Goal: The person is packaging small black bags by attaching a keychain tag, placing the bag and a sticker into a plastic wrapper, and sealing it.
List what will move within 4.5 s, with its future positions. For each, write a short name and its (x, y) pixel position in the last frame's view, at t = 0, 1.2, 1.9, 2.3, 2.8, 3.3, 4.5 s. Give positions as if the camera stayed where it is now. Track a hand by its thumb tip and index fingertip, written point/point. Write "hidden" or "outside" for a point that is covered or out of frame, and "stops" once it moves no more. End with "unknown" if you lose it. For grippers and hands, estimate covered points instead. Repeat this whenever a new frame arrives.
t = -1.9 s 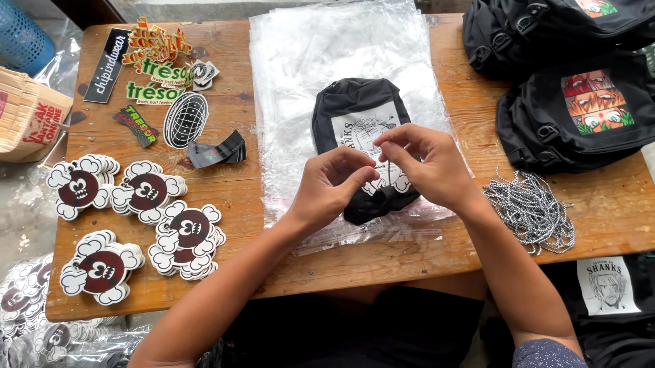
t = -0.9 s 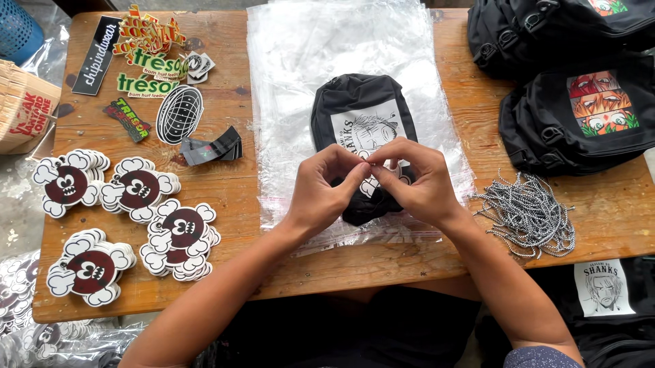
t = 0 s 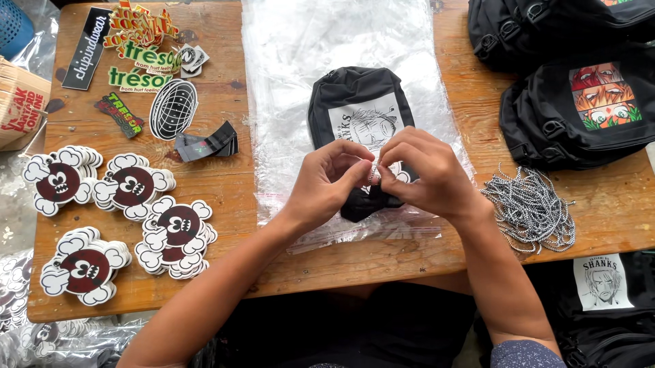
skull and crossbones tag: (381, 176) (381, 165) (378, 156) (381, 174) (383, 176) (384, 179) (381, 172)
left hand: (373, 164)/(374, 156) (370, 167)/(372, 175) (377, 175)/(379, 173) (363, 164)/(366, 166) (363, 166)/(364, 170) (366, 170)/(368, 172) (371, 165)/(371, 168)
right hand: (376, 166)/(381, 171) (383, 178)/(390, 181) (384, 168)/(384, 177) (367, 168)/(366, 158) (367, 169)/(364, 179) (370, 169)/(372, 169) (388, 156)/(389, 159)

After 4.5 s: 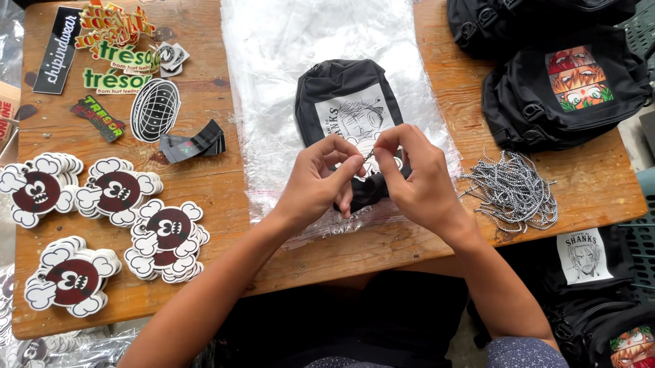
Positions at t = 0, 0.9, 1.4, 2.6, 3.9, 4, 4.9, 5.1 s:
black pouch with white Shanks print: (350, 128) (350, 128) (349, 134) (403, 128) (490, 209) (489, 224) (398, 176) (392, 181)
skull and crossbones tag: (372, 164) (369, 131) (350, 139) (404, 144) (500, 225) (506, 241) (394, 166) (389, 171)
silver ball chain: (368, 156) (370, 169) (365, 176) (435, 194) (513, 258) (526, 273) (398, 204) (394, 205)
clear plastic wrapper: (336, 112) (336, 112) (336, 112) (336, 112) (335, 119) (336, 120) (355, 127) (348, 129)
left hand: (362, 156)/(362, 160) (345, 165)/(355, 158) (324, 133)/(321, 137) (390, 133)/(378, 128) (345, 183)/(342, 179) (349, 169)/(337, 173) (373, 156)/(372, 157) (369, 150)/(363, 152)
right hand: (379, 147)/(379, 150) (388, 144)/(398, 122) (363, 137)/(375, 130) (485, 169)/(448, 128) (508, 214)/(529, 200) (526, 234)/(529, 200) (411, 170)/(415, 166) (409, 171)/(412, 167)

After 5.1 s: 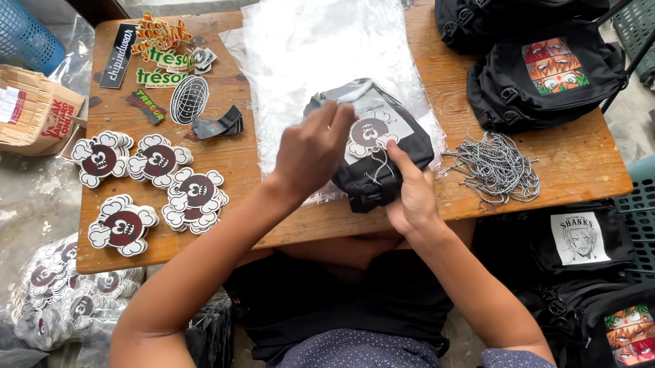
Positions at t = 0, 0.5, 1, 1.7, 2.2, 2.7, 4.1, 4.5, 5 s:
black pouch with white Shanks print: (372, 143) (366, 92) (373, 101) (379, 106) (370, 97) stops
skull and crossbones tag: (368, 133) (369, 81) (376, 80) (383, 94) (375, 95) stops
clear plastic wrapper: (333, 97) (343, 101) (345, 101) (346, 99) (346, 95) (342, 95) (346, 103) (341, 102) (336, 102)
left hand: (349, 113)/(345, 115) (356, 154)/(365, 153) (334, 188)/(327, 173) (304, 194)/(303, 190) (294, 187)/(292, 184) (318, 170)/(308, 154) (360, 125)/(352, 86) unknown
right hand: (387, 136)/(393, 136) (382, 109)/(373, 104) (391, 109)/(382, 104) (407, 158)/(414, 140) (393, 162)/(413, 136) (440, 145)/(438, 157) unknown

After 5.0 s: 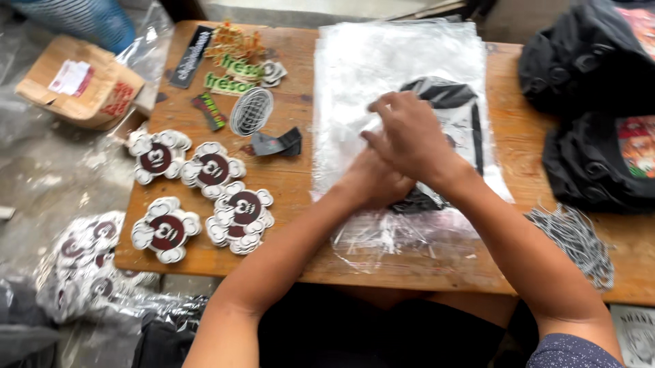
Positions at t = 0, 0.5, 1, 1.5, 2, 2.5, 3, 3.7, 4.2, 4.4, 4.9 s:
clear plastic wrapper: (404, 143) (404, 143) (404, 143) (404, 143) (420, 144) (437, 154) (420, 148) (418, 160) (417, 160) (418, 161) (420, 148)
small black rectangular sticker: hidden (278, 142) (274, 137) (455, 113) (505, 290) hidden hidden hidden hidden hidden hidden
left hand: (429, 174)/(422, 132) (412, 176)/(413, 131) (410, 175)/(411, 134) (431, 170)/(427, 124) (403, 241)/(440, 219) (456, 221)/(470, 216) (417, 258)/(449, 223) (339, 248)/(350, 225) (331, 247)/(370, 218) (351, 245)/(383, 225) (355, 209)/(375, 207)
right hand: (372, 128)/(376, 105) (288, 142)/(286, 129) (279, 132)/(286, 125) (451, 139)/(470, 127) (500, 327)/(525, 300) (428, 219)/(437, 193) (419, 228)/(430, 214) (498, 259)/(514, 250) (496, 258)/(501, 224) (489, 260)/(479, 231) (521, 226)/(486, 210)

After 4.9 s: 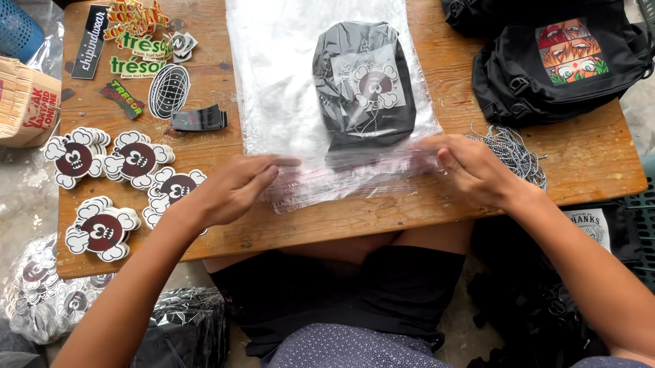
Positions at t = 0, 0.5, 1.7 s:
clear plastic wrapper: (333, 94) (327, 85) (324, 77)
left hand: (274, 169)/(301, 163) (272, 140)/(293, 151) (256, 106)/(258, 114)
right hand: (441, 152)/(412, 144) (424, 108)/(413, 130) (417, 75)/(422, 98)

